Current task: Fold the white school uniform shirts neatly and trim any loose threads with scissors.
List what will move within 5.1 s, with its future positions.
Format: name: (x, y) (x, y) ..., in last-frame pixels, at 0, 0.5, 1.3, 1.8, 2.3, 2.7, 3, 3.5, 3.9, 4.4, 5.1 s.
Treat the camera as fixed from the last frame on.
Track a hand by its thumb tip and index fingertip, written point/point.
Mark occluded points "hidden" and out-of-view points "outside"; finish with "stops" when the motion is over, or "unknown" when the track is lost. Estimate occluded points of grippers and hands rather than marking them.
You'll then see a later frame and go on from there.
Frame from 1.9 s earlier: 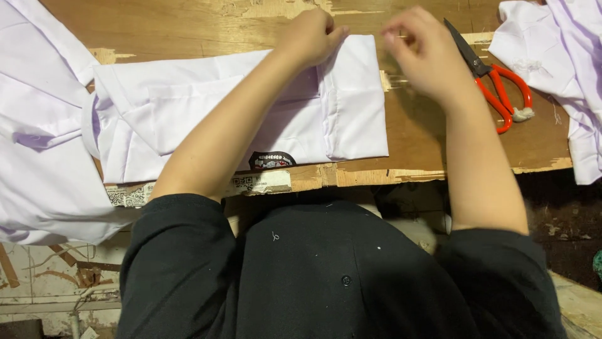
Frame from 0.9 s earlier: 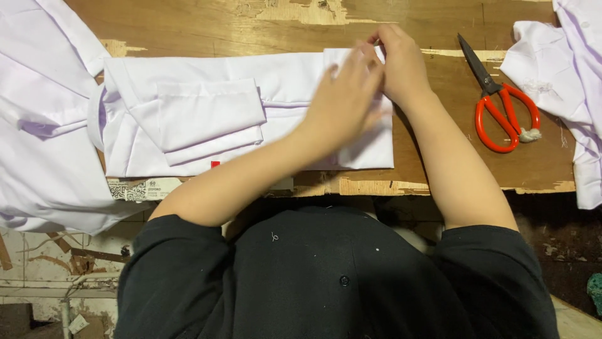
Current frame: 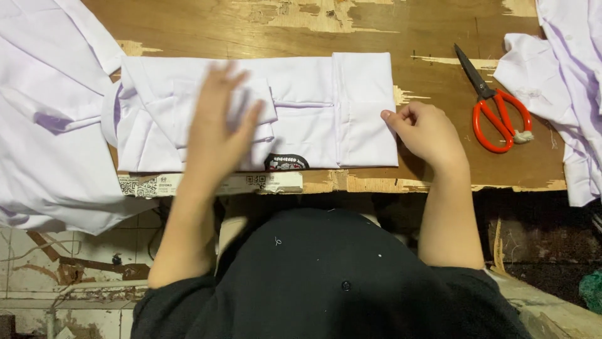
white school uniform shirt: (256, 113) (254, 118) (268, 106) (278, 97) (262, 113) (261, 129) (250, 145) (260, 71) (264, 75) (268, 87) (270, 102)
left hand: (258, 107)/(248, 78) (141, 152)/(107, 142) unknown
right hand: (384, 114)/(400, 131) (386, 115)/(393, 123) (352, 212)/(349, 210) (376, 182)/(363, 159) (331, 221)/(313, 180) (334, 202)/(321, 190) (346, 216)/(329, 204) (300, 21)/(300, 31) (299, 33)/(301, 31) (299, 39)/(303, 35) (294, 43)/(294, 41)

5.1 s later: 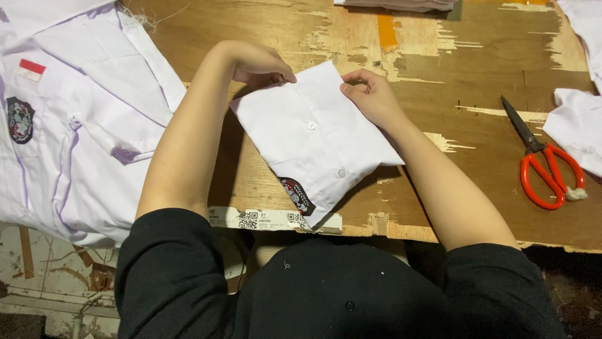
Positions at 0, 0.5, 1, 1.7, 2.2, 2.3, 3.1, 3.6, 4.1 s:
white school uniform shirt: (315, 139) (315, 139) (316, 148) (324, 145) (314, 144) (312, 141) (312, 144) (303, 146) (318, 127)
left hand: (296, 81)/(287, 84) (291, 81)/(279, 85) (296, 87)/(274, 93) (303, 81)/(286, 90) (352, 200)/(346, 158) (350, 204)/(343, 159) (260, 198)/(264, 172) (282, 141)/(276, 132) (371, 105)/(361, 91)
right hand: (342, 87)/(342, 85) (388, 141)/(382, 147) (394, 159)/(396, 165) (385, 170)/(375, 165) (348, 171)/(337, 144) (341, 177)/(332, 147) (346, 210)/(314, 184) (346, 164)/(333, 126) (360, 125)/(341, 123)

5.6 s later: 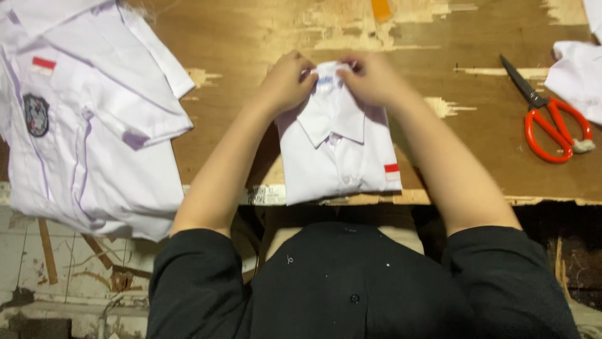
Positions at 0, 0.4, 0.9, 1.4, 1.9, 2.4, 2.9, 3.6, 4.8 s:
white school uniform shirt: (337, 137) (337, 129) (337, 127) (335, 118) (336, 122) (338, 121) (335, 117) (334, 117) (328, 116)
left hand: (316, 75)/(310, 81) (318, 61)/(315, 78) (317, 74)/(284, 90) (306, 60)/(286, 79) (315, 66)/(323, 54) (337, 72)/(335, 54) (336, 68)/(333, 52) (352, 76)/(339, 51) (317, 166)/(304, 131)
right hand: (341, 70)/(338, 62) (344, 57)/(347, 60) (347, 51)/(369, 77) (347, 60)/(357, 72) (345, 70)/(343, 52) (357, 63)/(367, 43) (402, 143)/(396, 151) (384, 174)/(399, 181) (359, 171)/(373, 126)

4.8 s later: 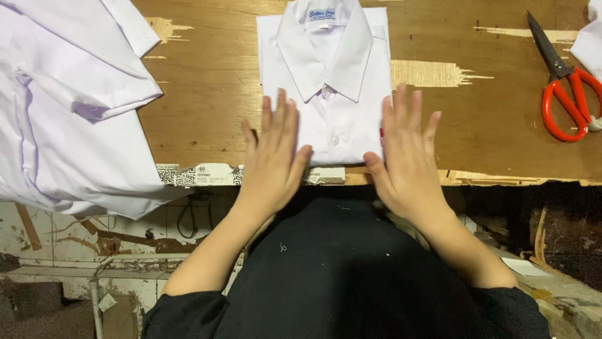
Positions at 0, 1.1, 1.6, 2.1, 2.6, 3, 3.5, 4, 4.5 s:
left hand: (312, 146)/(297, 103) (342, 173)/(351, 139) (295, 97)/(297, 81) (274, 45)/(275, 43) (274, 28)/(269, 27) (275, 37)/(272, 40) (268, 39)/(271, 47) (265, 26)/(260, 33) (270, 31)/(260, 34)
right hand: (361, 155)/(379, 100) (383, 120)/(355, 97) (406, 49)/(398, 39) (378, 32)/(376, 32) (378, 32)/(378, 26) (382, 38)/(376, 34) (388, 33)/(376, 22) (379, 31)/(375, 18) (379, 33)/(375, 23)

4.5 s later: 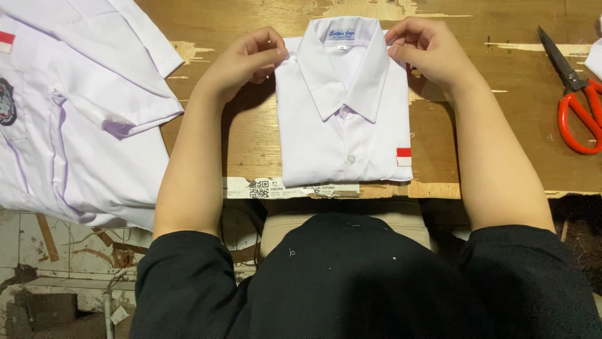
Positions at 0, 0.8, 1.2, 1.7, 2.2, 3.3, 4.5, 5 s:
left hand: (287, 54)/(278, 57) (283, 76)/(283, 87) (282, 80)/(273, 79) (283, 85)/(277, 97) (280, 95)/(269, 97) (284, 65)/(278, 89) (278, 73)/(273, 53) (276, 76)/(271, 64)
right hand: (391, 53)/(386, 43) (399, 69)/(397, 79) (400, 71)/(410, 72) (400, 81)/(398, 81) (402, 92)/(411, 93) (400, 62)/(404, 76) (400, 68)/(408, 79) (399, 69)/(406, 86)

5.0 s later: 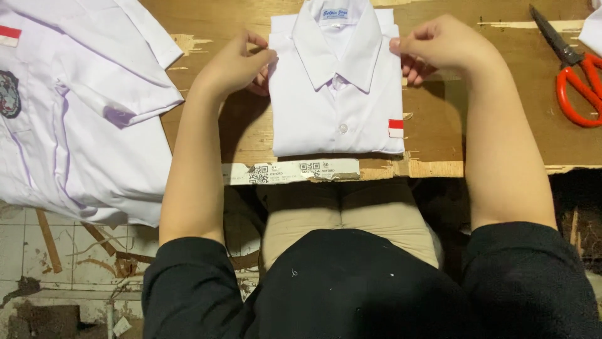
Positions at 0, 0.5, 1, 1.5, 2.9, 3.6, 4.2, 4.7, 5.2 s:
white school uniform shirt: (336, 79) (337, 78) (338, 80) (339, 90) (337, 91) (336, 91) (336, 88) stops
left hand: (271, 56)/(266, 46) (270, 127)/(255, 95) (274, 147)/(250, 113) (279, 162)/(260, 128) (330, 55)/(322, 23) (271, 46)/(273, 43) (270, 49)/(265, 53) (276, 58)/(265, 71) (278, 50)/(264, 64)
right hand: (393, 46)/(401, 64) (404, 114)/(407, 117) (404, 138)/(403, 125) (402, 149)/(408, 129) (336, 58)/(338, 21) (388, 23)/(389, 29) (385, 35)/(393, 35) (381, 59)/(404, 70) (401, 33)/(417, 29)

